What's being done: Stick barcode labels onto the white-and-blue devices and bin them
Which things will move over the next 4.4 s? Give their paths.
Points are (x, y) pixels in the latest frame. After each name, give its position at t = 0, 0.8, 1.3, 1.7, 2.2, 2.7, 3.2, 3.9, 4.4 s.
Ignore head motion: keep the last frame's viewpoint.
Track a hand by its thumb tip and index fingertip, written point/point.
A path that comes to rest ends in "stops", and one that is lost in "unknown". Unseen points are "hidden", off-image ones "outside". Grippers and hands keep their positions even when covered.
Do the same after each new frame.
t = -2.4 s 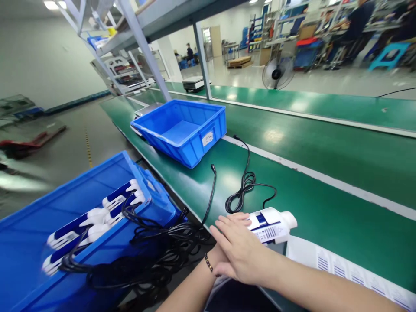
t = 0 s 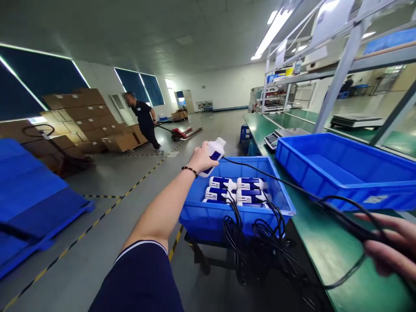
white-and-blue corded device: (213, 156) (200, 192) stops
bundle of black power cords: (257, 243) (251, 241) (248, 250) (245, 258) (251, 275) (245, 277) (244, 258) (266, 195) (239, 166)
left hand: (216, 164)/(209, 146) (216, 177)/(213, 175) (220, 236)/(239, 249) (213, 254)/(244, 257) (225, 264)/(247, 276) (206, 264)/(227, 265) (216, 251)/(235, 247) (242, 196)/(263, 194) (228, 154)/(237, 156)

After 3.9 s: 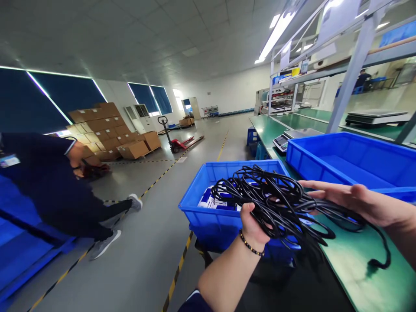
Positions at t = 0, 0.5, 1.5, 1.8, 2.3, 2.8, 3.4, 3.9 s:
bundle of black power cords: (280, 201) (249, 169) (252, 184) (253, 182) (248, 183) (307, 189) stops
left hand: (253, 202)/(276, 200) (236, 159)/(246, 160) (244, 190)/(241, 180) (249, 177)/(240, 170) (258, 183)/(250, 176) unknown
right hand: (349, 179)/(297, 185) (266, 188)/(264, 182) (261, 249)/(240, 230) (272, 207)/(279, 216) (279, 228)/(281, 217) unknown

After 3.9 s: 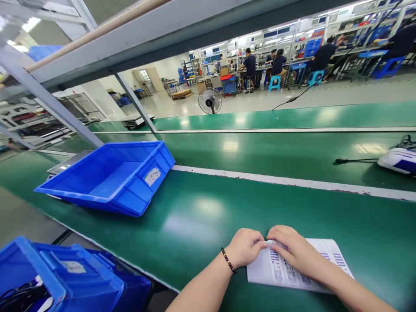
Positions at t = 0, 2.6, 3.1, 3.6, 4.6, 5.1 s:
white-and-blue corded device: (399, 161) (197, 252) (213, 244) (224, 241) stops
barcode label: (271, 244) hidden hidden (215, 268) hidden hidden
left hand: (266, 245)/(265, 250) (185, 282)/(187, 244) (201, 282)/(187, 251) (208, 289)/(190, 258) (207, 289)/(188, 258) (199, 293)/(189, 260)
right hand: (273, 244)/(267, 243) (247, 196)/(245, 177) unknown

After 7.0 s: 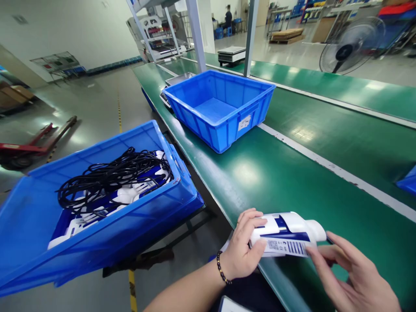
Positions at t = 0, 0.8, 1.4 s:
left hand: (265, 244)/(267, 224) (265, 245)/(267, 226) (262, 236)/(268, 224)
right hand: (312, 257)/(320, 240) (308, 243)/(321, 221) (302, 226)/(292, 213)

